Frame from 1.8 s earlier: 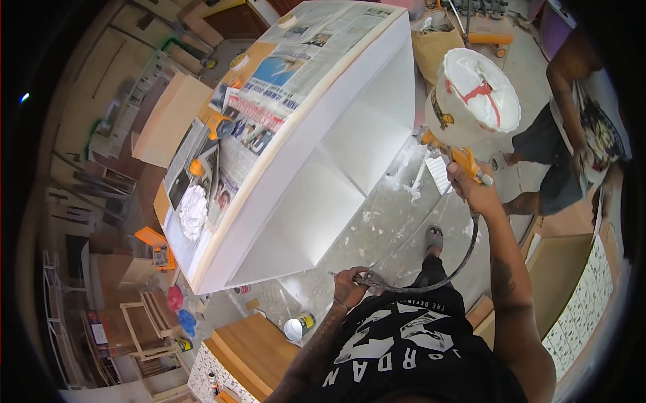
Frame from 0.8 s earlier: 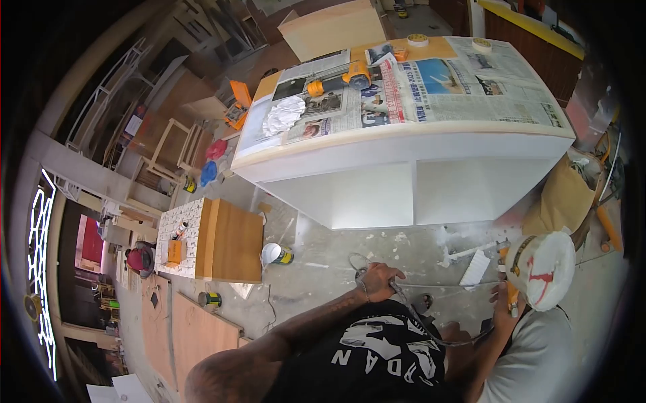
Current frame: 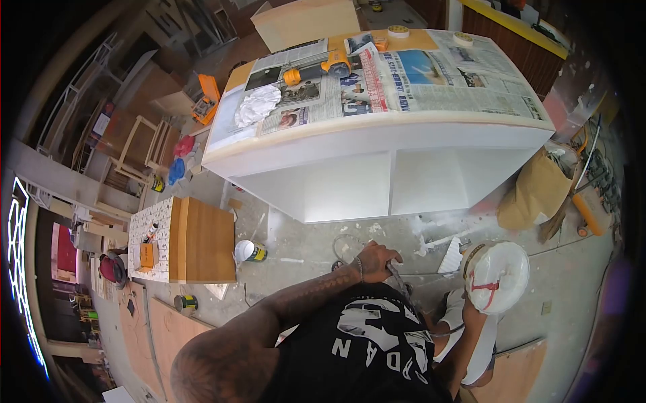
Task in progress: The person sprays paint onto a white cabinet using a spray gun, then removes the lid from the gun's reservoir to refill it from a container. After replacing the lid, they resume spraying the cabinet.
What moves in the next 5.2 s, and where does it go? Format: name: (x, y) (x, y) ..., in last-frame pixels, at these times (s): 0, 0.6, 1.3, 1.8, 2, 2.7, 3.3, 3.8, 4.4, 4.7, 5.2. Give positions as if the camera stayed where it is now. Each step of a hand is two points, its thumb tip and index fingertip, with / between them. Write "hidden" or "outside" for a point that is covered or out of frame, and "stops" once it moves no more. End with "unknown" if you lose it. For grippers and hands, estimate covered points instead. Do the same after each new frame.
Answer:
orange spray gun with white paint cup: (490, 279) (535, 258) (551, 249) (572, 259) (568, 260) (590, 259) (580, 252) (604, 242) (603, 243) (604, 241) (582, 256)
paint-stained air hose: (406, 292) (421, 328) (423, 333) (427, 331) (431, 337) (439, 320) (446, 335) (461, 318) (465, 323) (465, 319) (460, 336)
left hand: (388, 270)/(398, 259) (389, 276)/(397, 266) (407, 285)/(413, 274) (409, 281)/(414, 269) (416, 285)/(423, 275) (418, 276)/(422, 266) (435, 290)/(442, 279) (437, 282)/(442, 271) (443, 282)/(447, 272) (440, 278)/(445, 268) (445, 297)/(453, 285)
right hand: (470, 284)/(472, 281) (505, 272)/(502, 270) (532, 271)/(523, 268) (552, 277)/(545, 274) (548, 280)/(539, 278) (572, 268)/(564, 270) (563, 273)/(552, 275) (588, 251)/(578, 259) (590, 254)/(580, 258) (590, 252)/(580, 257) (568, 278)/(562, 273)

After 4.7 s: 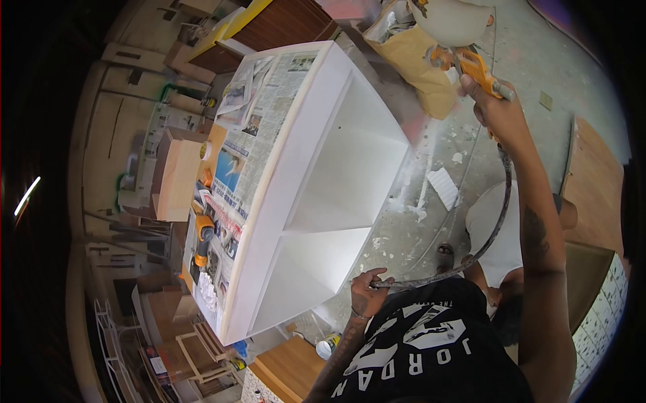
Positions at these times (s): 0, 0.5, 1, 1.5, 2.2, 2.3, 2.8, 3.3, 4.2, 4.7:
orange spray gun with white paint cup: (459, 36) (452, 109) (455, 73) (464, 45) (452, 162) (451, 167) (421, 206) (424, 232) (469, 186) (454, 76)
paint-stained air hose: (452, 273) (456, 295) (455, 292) (453, 289) (451, 304) (453, 307) (412, 310) (418, 304) (450, 261) (451, 192)
left hand: (390, 276)/(383, 268) (406, 287)/(400, 274) (401, 290)/(395, 277) (395, 288)/(388, 277) (403, 295)/(397, 282) (402, 295)/(396, 283) (386, 305)/(385, 293) (393, 304)/(394, 290) (428, 241)/(428, 232) (411, 171)/(412, 163)
right hand: (464, 77)/(468, 94) (464, 160)/(457, 158) (467, 132)/(460, 129) (471, 108)/(473, 122) (455, 212)/(453, 205) (454, 217)/(452, 212) (436, 242)/(438, 237) (436, 262)/(439, 256) (474, 215)/(474, 211) (452, 102)/(455, 103)

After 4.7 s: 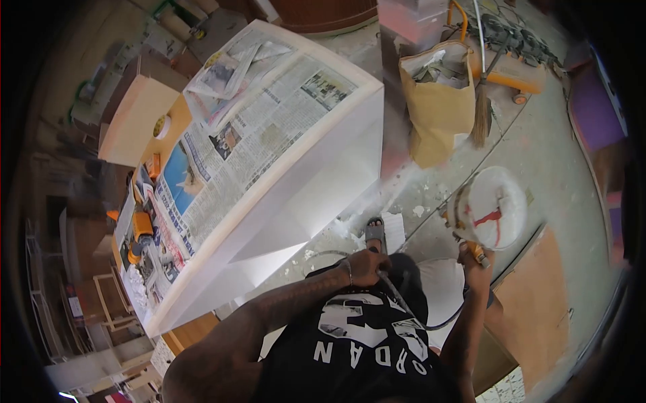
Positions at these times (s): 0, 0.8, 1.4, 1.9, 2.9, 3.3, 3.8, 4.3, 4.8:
orange spray gun with white paint cup: (482, 220) (501, 97) (510, 17) outside outside (447, 1) (447, 24) (448, 4) outside
paint-stained air hose: (409, 312) (482, 213) (514, 163) (491, 132) (519, 95) (526, 92) (525, 109) (529, 111) (531, 101)
left hand: (382, 272)/(387, 264) (432, 204)/(432, 190) (470, 183)/(462, 169) (464, 163)/(453, 159) (505, 119)/(498, 125) (514, 112)/(509, 113) (509, 127)/(503, 128) (506, 131)/(502, 131) (508, 116)/(502, 118)
right hand: (462, 244)/(463, 245) (498, 135)/(492, 131) (511, 52)/(504, 50) (478, 9)/(472, 14) (485, 10)/(477, 9) (475, 21)/(465, 26) (473, 36)/(471, 42) (473, 19)/(470, 29) (470, 15)/(464, 22)

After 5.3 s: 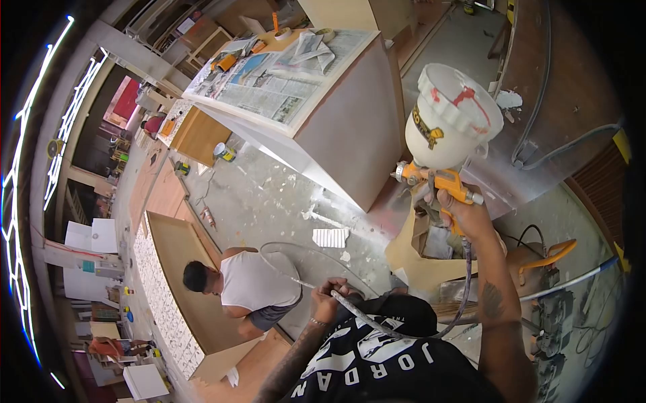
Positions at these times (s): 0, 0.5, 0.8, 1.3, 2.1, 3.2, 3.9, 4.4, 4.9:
orange spray gun with white paint cup: (442, 141) (442, 131) (453, 115) (457, 107) (474, 128) (444, 32) (461, 49) (469, 48) (461, 43)
paint-stained air hose: (384, 329) (388, 330) (392, 326) (387, 317) (396, 328) (365, 280) (357, 271) (360, 276) (366, 271)
left hand: (345, 284)/(345, 280) (348, 284)/(346, 277) (345, 283)/(346, 278) (340, 280)/(338, 275) (348, 281)/(348, 273) (303, 269)/(299, 265) (291, 267)/(290, 264) (298, 268)/(294, 264) (305, 266)/(301, 262)
right hand: (440, 186)/(431, 183) (442, 181)/(434, 182) (447, 164)/(446, 172) (455, 150)/(460, 140) (468, 177)/(462, 182) (438, 64)/(442, 74) (443, 67)/(441, 78) (451, 56)/(445, 62) (444, 63)/(443, 77)

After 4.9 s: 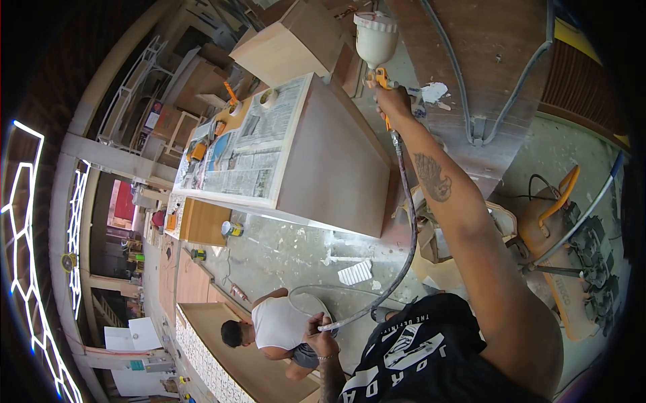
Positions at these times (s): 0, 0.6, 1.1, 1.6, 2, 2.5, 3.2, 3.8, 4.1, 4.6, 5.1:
orange spray gun with white paint cup: (376, 52) (358, 85) (363, 92) (354, 76) (359, 78) (364, 85) (380, 164) (394, 196) (380, 199) (384, 213) (411, 211)
paint-stained air hose: (382, 299) (406, 324) (413, 333) (403, 322) (408, 329) (407, 332) (417, 354) (422, 353) (405, 348) (402, 348) (426, 345)
left hand: (325, 314)/(321, 311) (342, 315)/(335, 310) (348, 322)/(339, 317) (342, 321)/(335, 317) (342, 321)/(336, 317) (338, 321)/(332, 317) (361, 321)/(353, 315) (368, 320)/(362, 314) stops
right hand: (370, 81)/(376, 95) (376, 123)/(375, 121) (385, 135)/(385, 132) (378, 117)/(390, 122) (383, 122)/(390, 122) (391, 128)/(400, 129) (407, 210)/(404, 211) (411, 242)/(408, 230) (398, 241)/(396, 223) (402, 256)/(399, 238) (426, 244)/(427, 234)

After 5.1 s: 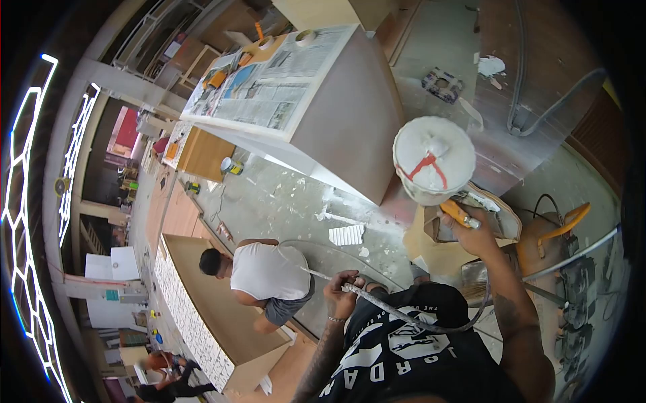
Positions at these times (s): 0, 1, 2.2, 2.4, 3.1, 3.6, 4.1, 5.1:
orange spray gun with white paint cup: (436, 176) (418, 236) (327, 339) (326, 334) (413, 291) (412, 313) (421, 304) (395, 304)
paint-stained air hose: (414, 322) (431, 320) (415, 379) (419, 370) (427, 357) (421, 360) (411, 351) (427, 337)
left hand: (362, 278)/(356, 271) (415, 291)/(414, 279) (378, 352)/(379, 340) (380, 341)/(379, 331) (402, 343)/(392, 341) (409, 326)/(401, 322) (392, 322)/(387, 320) (416, 303)/(421, 306)
right hand: (444, 214)/(445, 205) (444, 259)/(445, 244) (358, 350)/(344, 339) (349, 353)/(343, 342) (410, 307)/(409, 303) (418, 320)/(420, 314) (431, 311)/(432, 301) (420, 310)/(415, 295)

